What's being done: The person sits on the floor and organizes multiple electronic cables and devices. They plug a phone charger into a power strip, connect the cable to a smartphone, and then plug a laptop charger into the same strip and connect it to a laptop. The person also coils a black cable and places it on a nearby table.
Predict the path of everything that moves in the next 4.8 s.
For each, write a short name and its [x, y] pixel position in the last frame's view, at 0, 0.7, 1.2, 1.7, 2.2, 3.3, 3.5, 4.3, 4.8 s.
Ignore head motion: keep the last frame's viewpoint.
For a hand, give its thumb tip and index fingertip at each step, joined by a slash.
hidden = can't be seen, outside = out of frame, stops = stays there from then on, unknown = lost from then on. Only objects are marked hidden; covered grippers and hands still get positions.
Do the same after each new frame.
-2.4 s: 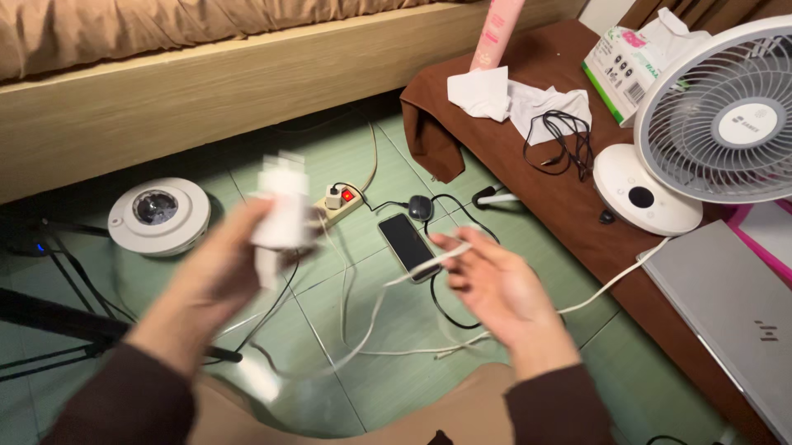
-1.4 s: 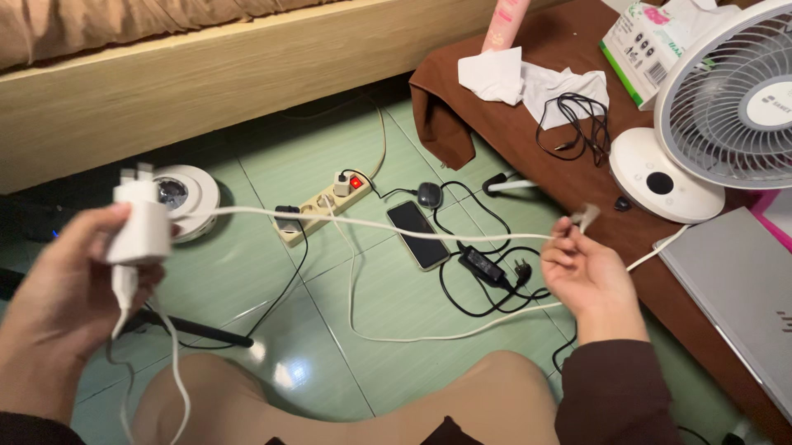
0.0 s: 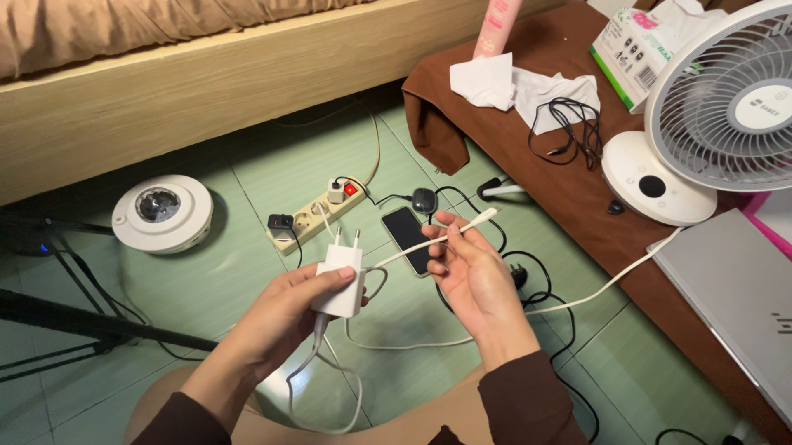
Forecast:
white charger adapter: [340, 279] [329, 258] [338, 266] [294, 227] [284, 205] [292, 219] stops
white charging cable: [353, 377] [409, 311] [339, 368] [355, 354] [385, 310] [391, 294] [391, 296] [389, 303] [381, 295]
left hand: [344, 271]/[358, 284] [335, 249]/[343, 264] [340, 256]/[351, 275] [312, 257]/[276, 233] [294, 208]/[276, 215] [302, 214]/[281, 223] [303, 215]/[281, 222] [308, 220]/[278, 227] [298, 197]/[276, 215]
right hand: [456, 224]/[438, 216] [455, 254]/[449, 256] [349, 318]/[370, 321] [331, 335]/[356, 336] [364, 313]/[388, 310] [372, 277]/[387, 286] [371, 277]/[385, 287] [370, 286]/[386, 290] [368, 289]/[386, 298]

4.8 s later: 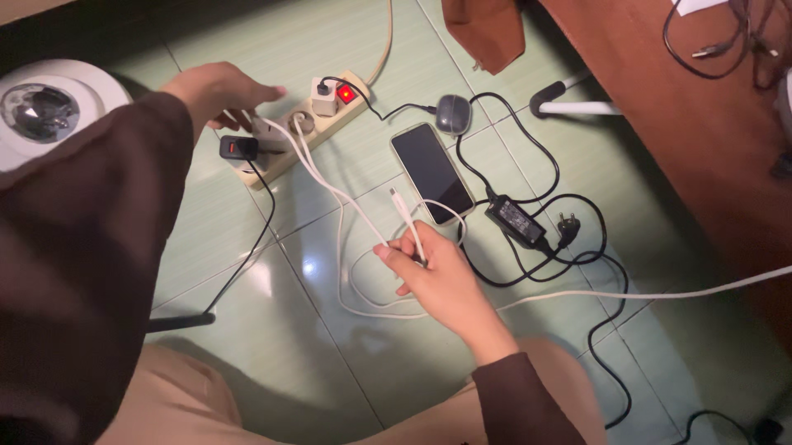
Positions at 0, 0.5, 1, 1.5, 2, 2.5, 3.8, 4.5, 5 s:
white charging cable: [398, 257] [392, 265] [387, 269] [396, 261] [429, 271] [440, 262] [456, 319] [424, 407] [430, 418]
smartphone in clear case: [433, 173] [433, 173] [433, 173] [433, 173] [433, 173] [431, 169] [409, 127] [343, 166] [344, 182]
left hand: [281, 96]/[252, 122] [256, 129]/[256, 113] [261, 119]/[265, 116] [264, 124]/[266, 75] [428, 196]/[424, 175] [446, 175]/[409, 177] [387, 88]/[429, 90] [284, 112]/[332, 106] [284, 131]/[348, 125]
right hand: [381, 250]/[406, 261] [390, 266]/[411, 275] [378, 269]/[402, 279] [434, 274]/[438, 289] [470, 285]/[453, 293] [478, 294]/[461, 306] [544, 230]/[511, 234] [436, 275]/[406, 290] [432, 284]/[405, 310]

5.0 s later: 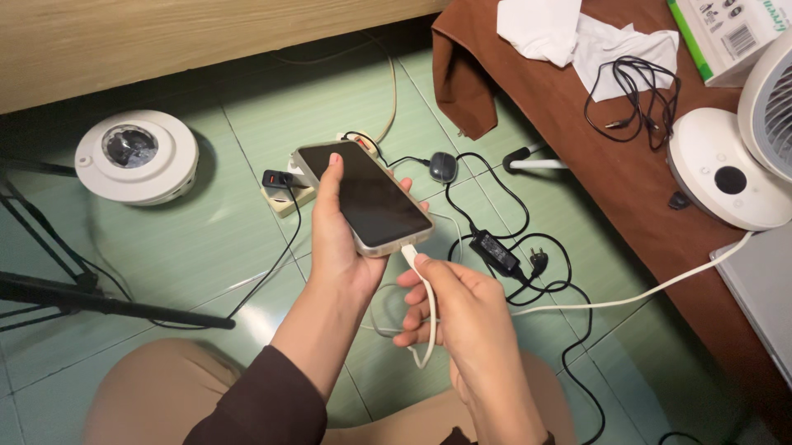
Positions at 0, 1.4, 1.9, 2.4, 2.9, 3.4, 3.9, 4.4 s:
white charging cable: [418, 356] [411, 353] [409, 356] [409, 360] [407, 362] [404, 362] [399, 365] [397, 365]
smartphone in clear case: [364, 195] [391, 208] [391, 213] [394, 218] [394, 221] [392, 221] [397, 222] [399, 219]
left hand: [333, 157]/[370, 159] [321, 173]/[397, 176] [323, 179]/[397, 183] [328, 182]/[400, 187] [328, 185]/[401, 190] [328, 187]/[401, 191] [326, 192]/[414, 194] [326, 191]/[419, 190]
right hand: [422, 259]/[402, 282] [454, 253]/[415, 289] [451, 258]/[419, 287] [454, 261]/[423, 286] [454, 262]/[424, 286] [455, 261]/[424, 286] [454, 262]/[424, 291] [453, 264]/[423, 294]

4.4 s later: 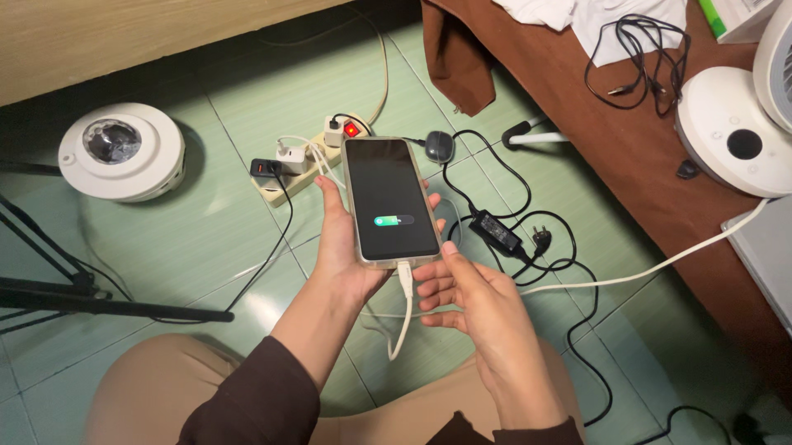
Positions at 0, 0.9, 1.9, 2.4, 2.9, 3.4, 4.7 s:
white charging cable: [391, 354] [348, 295] [329, 232] [331, 236] [334, 238] [328, 240] [328, 240]
smartphone in clear case: [391, 201] [306, 153] [201, 162] [215, 167] [220, 168] [222, 175] [233, 169]
left hand: [312, 176]/[411, 170] [249, 113]/[318, 115] [186, 145]/[200, 159] [204, 150]/[200, 162] [244, 185]/[187, 164] [249, 192]/[189, 177] [351, 286]/[356, 286]
right hand: [448, 246]/[418, 279] [447, 244]/[416, 275] [420, 246]/[397, 277] [416, 248]/[394, 280] [413, 253]/[392, 281] [411, 258]/[391, 286] [418, 275]/[397, 297]

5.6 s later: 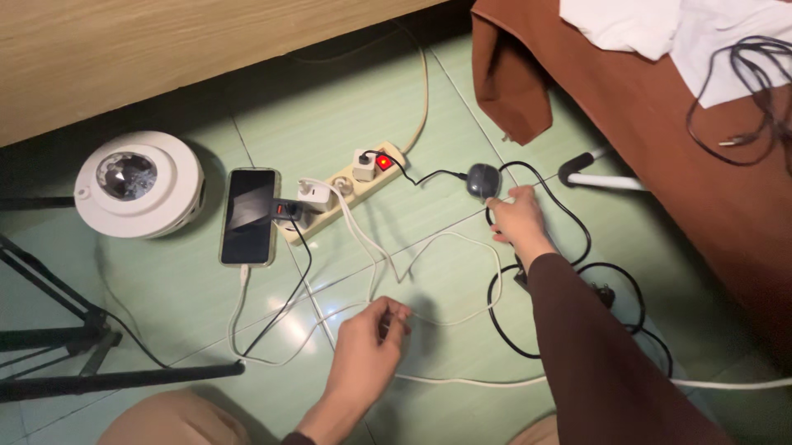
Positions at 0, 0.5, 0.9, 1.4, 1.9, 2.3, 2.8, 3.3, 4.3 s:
dark gray earbud case: [483, 180] [483, 174] [484, 175] [477, 186] [480, 194] stops
black laptop charger with cord: [522, 282] [522, 282] [522, 282] [522, 282] [522, 282] [522, 282] [544, 285] [530, 304] [525, 313]
left hand: [398, 316]/[403, 318] [376, 319]/[382, 319] [365, 324]/[374, 321] [363, 328]/[372, 325] [364, 333]/[370, 331] [372, 341]/[380, 338] [397, 360]/[400, 356] [406, 359]/[407, 358] [388, 370]/[389, 369]
right hand: [487, 201]/[510, 192] [472, 185]/[494, 157] [477, 187]/[499, 169] [477, 202]/[503, 163] [479, 212]/[506, 174] [475, 255]/[510, 223] [537, 303]/[567, 266] [515, 322]/[541, 303] [572, 328]/[579, 326]

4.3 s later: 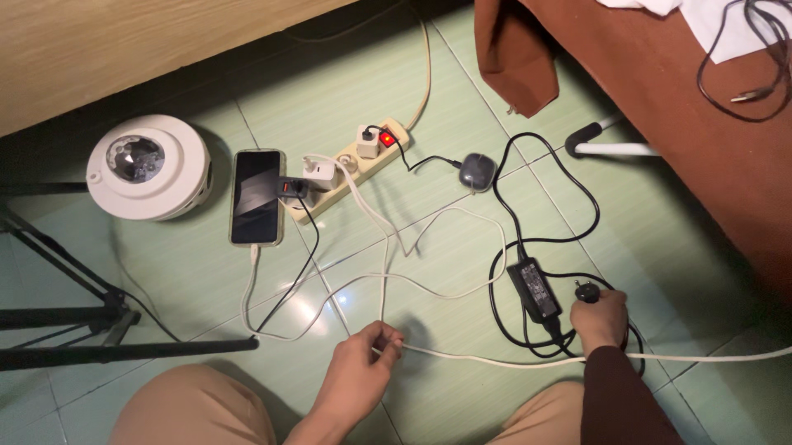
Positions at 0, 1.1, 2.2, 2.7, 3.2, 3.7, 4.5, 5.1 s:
left hand: [396, 345]/[398, 344] [400, 318]/[403, 316] outside outside [483, 269]/[478, 234] [320, 206]/[311, 185] [695, 251]/[694, 187] [721, 295]/[711, 221]
right hand: [583, 305]/[590, 304] [543, 302]/[574, 298] outside outside [518, 213]/[521, 198] [450, 175]/[452, 166] outside outside

